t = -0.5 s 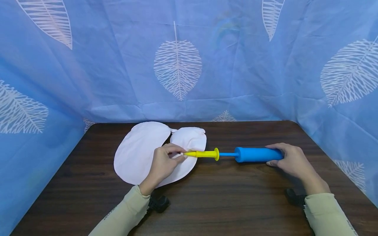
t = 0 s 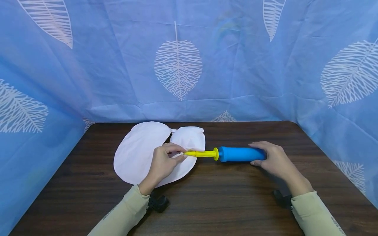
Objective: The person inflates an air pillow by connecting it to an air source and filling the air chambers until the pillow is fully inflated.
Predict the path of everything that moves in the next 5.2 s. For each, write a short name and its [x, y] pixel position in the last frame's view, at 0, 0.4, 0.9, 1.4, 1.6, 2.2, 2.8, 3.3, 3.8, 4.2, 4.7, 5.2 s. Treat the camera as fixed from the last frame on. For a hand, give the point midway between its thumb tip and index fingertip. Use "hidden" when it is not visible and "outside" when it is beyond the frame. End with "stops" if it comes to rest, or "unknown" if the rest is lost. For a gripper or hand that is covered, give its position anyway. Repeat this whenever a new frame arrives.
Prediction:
blue and yellow hand pump: [234, 154] [232, 155] [243, 155] [255, 155] [258, 155] [255, 155] [244, 155] [234, 156] [231, 156] [234, 156] [246, 156] [256, 156]
right hand: [254, 153] [251, 154] [267, 155] [282, 154] [285, 154] [281, 154] [268, 154] [254, 155] [251, 156] [255, 156] [271, 155] [283, 155]

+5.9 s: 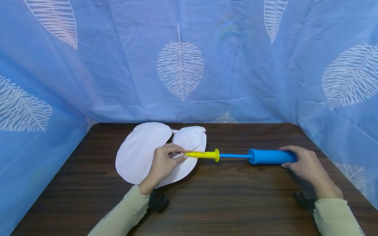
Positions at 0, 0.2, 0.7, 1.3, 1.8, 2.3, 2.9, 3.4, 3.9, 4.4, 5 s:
blue and yellow hand pump: [259, 157] [255, 156] [243, 156] [235, 156] [236, 156] [249, 156] [256, 157] [246, 157] [234, 157] [233, 157] [251, 157]
right hand: [286, 156] [281, 156] [266, 155] [256, 156] [259, 156] [274, 156] [283, 156] [270, 157] [253, 157] [253, 158] [276, 157]

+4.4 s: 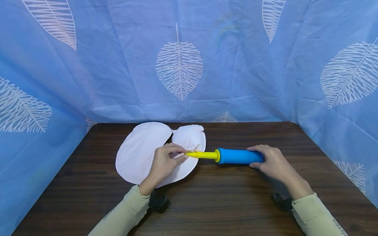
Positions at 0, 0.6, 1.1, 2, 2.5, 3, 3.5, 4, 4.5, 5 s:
blue and yellow hand pump: [233, 156] [250, 155] [260, 156] [244, 155] [232, 156] [238, 155] [254, 155] [258, 155] [248, 154] [234, 155]
right hand: [253, 157] [275, 155] [287, 155] [267, 156] [252, 157] [260, 156] [281, 155] [286, 155] [271, 154] [254, 155]

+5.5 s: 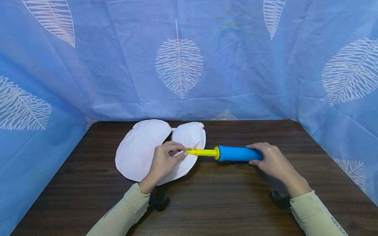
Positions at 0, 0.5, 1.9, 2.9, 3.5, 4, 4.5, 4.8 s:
blue and yellow hand pump: [232, 153] [243, 153] [242, 152] [242, 152] [259, 153] [250, 153] [232, 153] [231, 154]
right hand: [252, 154] [267, 153] [266, 153] [265, 153] [286, 152] [275, 152] [252, 154] [251, 154]

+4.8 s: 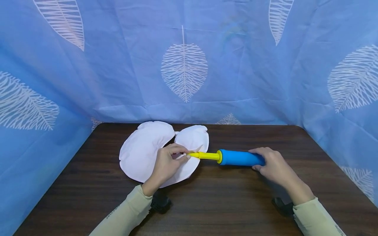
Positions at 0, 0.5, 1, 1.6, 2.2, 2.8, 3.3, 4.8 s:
blue and yellow hand pump: [234, 158] [242, 158] [255, 158] [244, 159] [236, 159] [252, 158] [262, 158] [258, 158]
right hand: [254, 159] [266, 158] [283, 158] [268, 159] [257, 159] [280, 158] [291, 158] [288, 158]

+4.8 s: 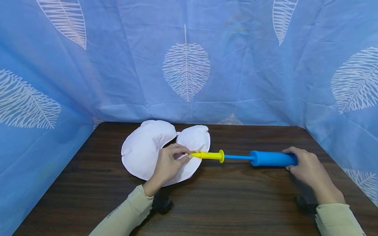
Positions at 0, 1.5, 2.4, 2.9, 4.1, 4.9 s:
blue and yellow hand pump: [260, 159] [238, 159] [265, 159] [254, 158] [253, 158] [259, 159]
right hand: [290, 159] [258, 159] [295, 159] [281, 159] [281, 159] [287, 159]

